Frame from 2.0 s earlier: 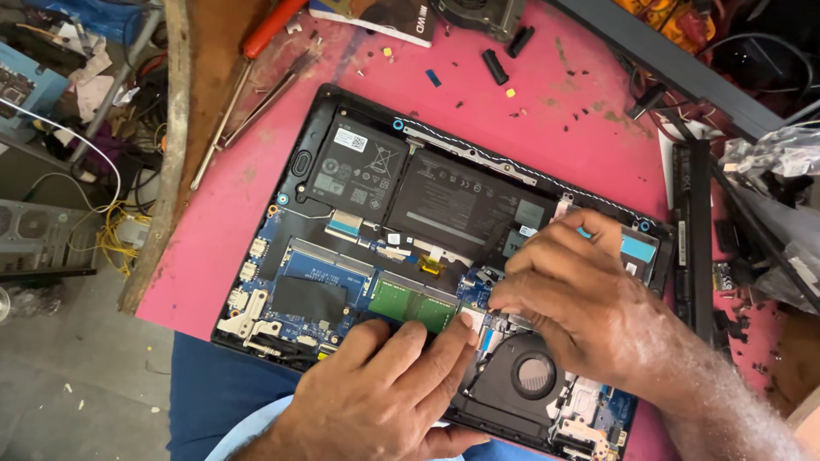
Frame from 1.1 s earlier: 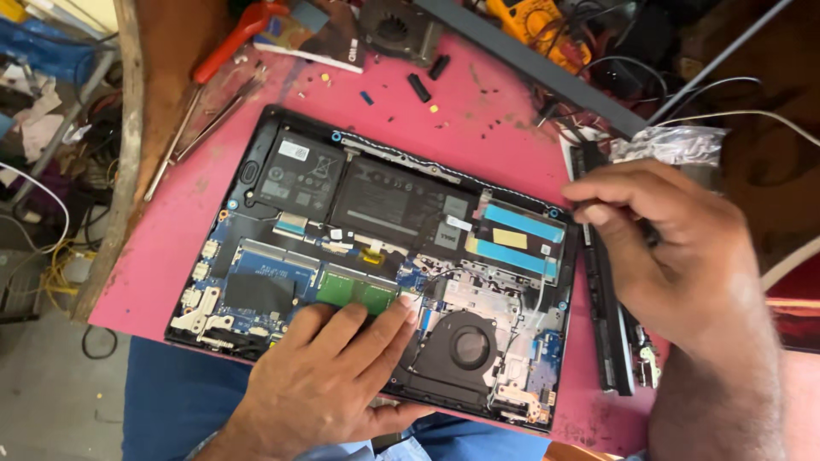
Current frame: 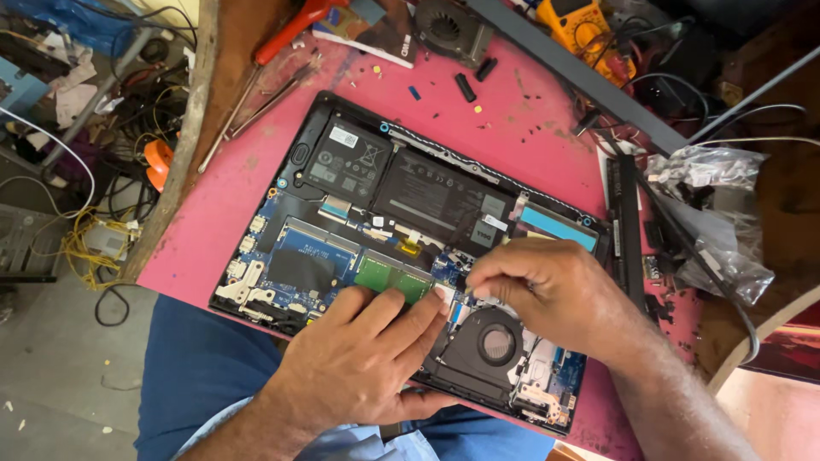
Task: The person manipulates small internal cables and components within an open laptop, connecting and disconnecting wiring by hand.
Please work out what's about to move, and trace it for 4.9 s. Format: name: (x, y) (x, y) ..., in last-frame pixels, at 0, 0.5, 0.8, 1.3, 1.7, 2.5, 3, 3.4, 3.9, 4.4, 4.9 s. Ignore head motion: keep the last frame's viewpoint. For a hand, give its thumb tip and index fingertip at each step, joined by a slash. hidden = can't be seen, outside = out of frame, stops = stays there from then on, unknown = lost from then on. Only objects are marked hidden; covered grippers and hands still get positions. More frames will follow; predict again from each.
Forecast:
thin black and white antenna wires: (466, 291) (470, 270) (464, 276) stops
left hand: (448, 405)/(434, 309) (449, 392)/(434, 306) (448, 389)/(435, 305) (451, 387)/(435, 304) (452, 388)/(436, 305) stops
right hand: (488, 289)/(479, 278) (502, 271)/(479, 258) (499, 281)/(469, 265) (485, 275)/(461, 262) (493, 279)/(462, 266) (478, 275)/(462, 270) (476, 272)/(465, 268) (483, 274)/(464, 271) (481, 276)/(463, 274) (480, 281)/(463, 275) (474, 278)/(466, 271)

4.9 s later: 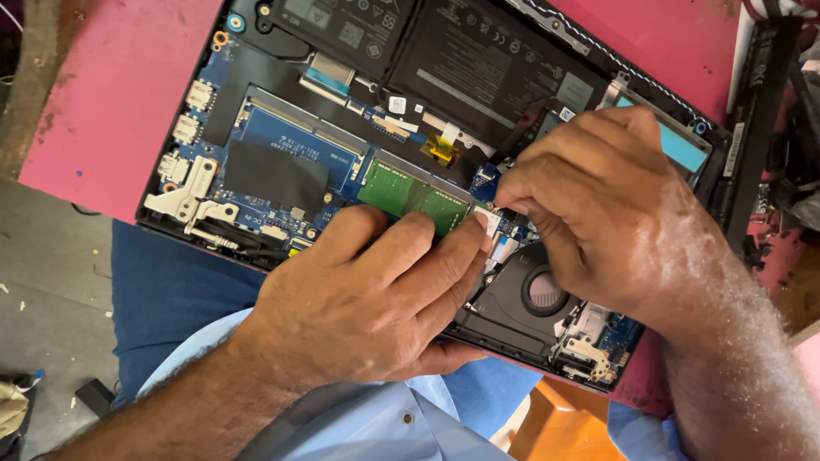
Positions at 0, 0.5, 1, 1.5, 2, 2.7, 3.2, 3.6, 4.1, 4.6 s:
left hand: (480, 359)/(466, 249) (478, 355)/(468, 245) (480, 356)/(467, 244) (475, 356)/(466, 245) (468, 368)/(450, 274) (484, 363)/(471, 272) (499, 374)/(477, 263) (500, 368)/(468, 265) (501, 369)/(469, 261) (507, 361)/(485, 253)
right hand: (522, 208)/(514, 199) (541, 202)/(509, 199) (547, 204)/(505, 195) (542, 210)/(503, 195) (534, 219)/(508, 196) (548, 240)/(540, 210) (542, 230)/(541, 209) (540, 232)/(550, 222) (542, 226)/(555, 218) (550, 228)/(552, 206)

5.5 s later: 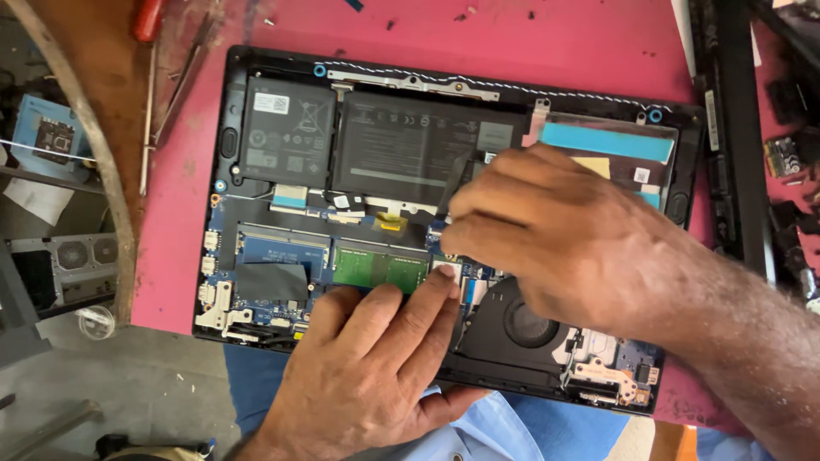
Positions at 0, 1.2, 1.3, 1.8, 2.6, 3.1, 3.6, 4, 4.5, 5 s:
thin black and white antenna wires: (448, 251) (451, 250) (449, 250) (427, 262) (454, 250) stops
left hand: (482, 396)/(442, 300) (482, 402)/(437, 309) (482, 405)/(437, 311) (481, 410)/(437, 315) (474, 403)/(436, 310) (472, 398)/(432, 305) (472, 397)/(430, 304) (467, 402)/(434, 317) (468, 403)/(428, 308) (474, 401)/(428, 304)
right hand: (520, 269)/(462, 240) (501, 303)/(446, 269) (505, 299)/(442, 272) (441, 272)/(425, 254) (511, 269)/(458, 260) (513, 278)/(449, 258) (504, 280)/(449, 260) (499, 286)/(446, 261) (516, 260)/(451, 250) (510, 264)/(453, 254)

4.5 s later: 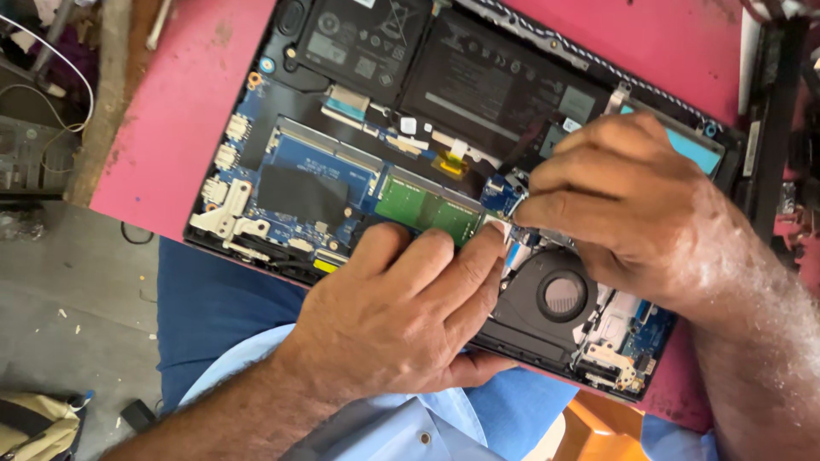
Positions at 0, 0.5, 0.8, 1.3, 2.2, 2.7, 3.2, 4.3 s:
thin black and white antenna wires: (518, 206) (516, 205) (514, 205) (515, 203) (512, 201) (514, 203) (517, 199) (511, 231)
left hand: (500, 366)/(482, 262) (507, 365)/(482, 259) (510, 363)/(483, 258) (502, 366)/(480, 261) (500, 367)/(481, 261) (500, 371)/(479, 264) (498, 369)/(480, 266) (500, 405)/(485, 301)
right hand: (574, 235)/(525, 208) (567, 239)/(524, 212) (565, 239)/(519, 212) (561, 253)/(518, 216) (541, 261)/(514, 219) (553, 240)/(522, 227) (548, 204)/(545, 182) (521, 242)/(512, 231)

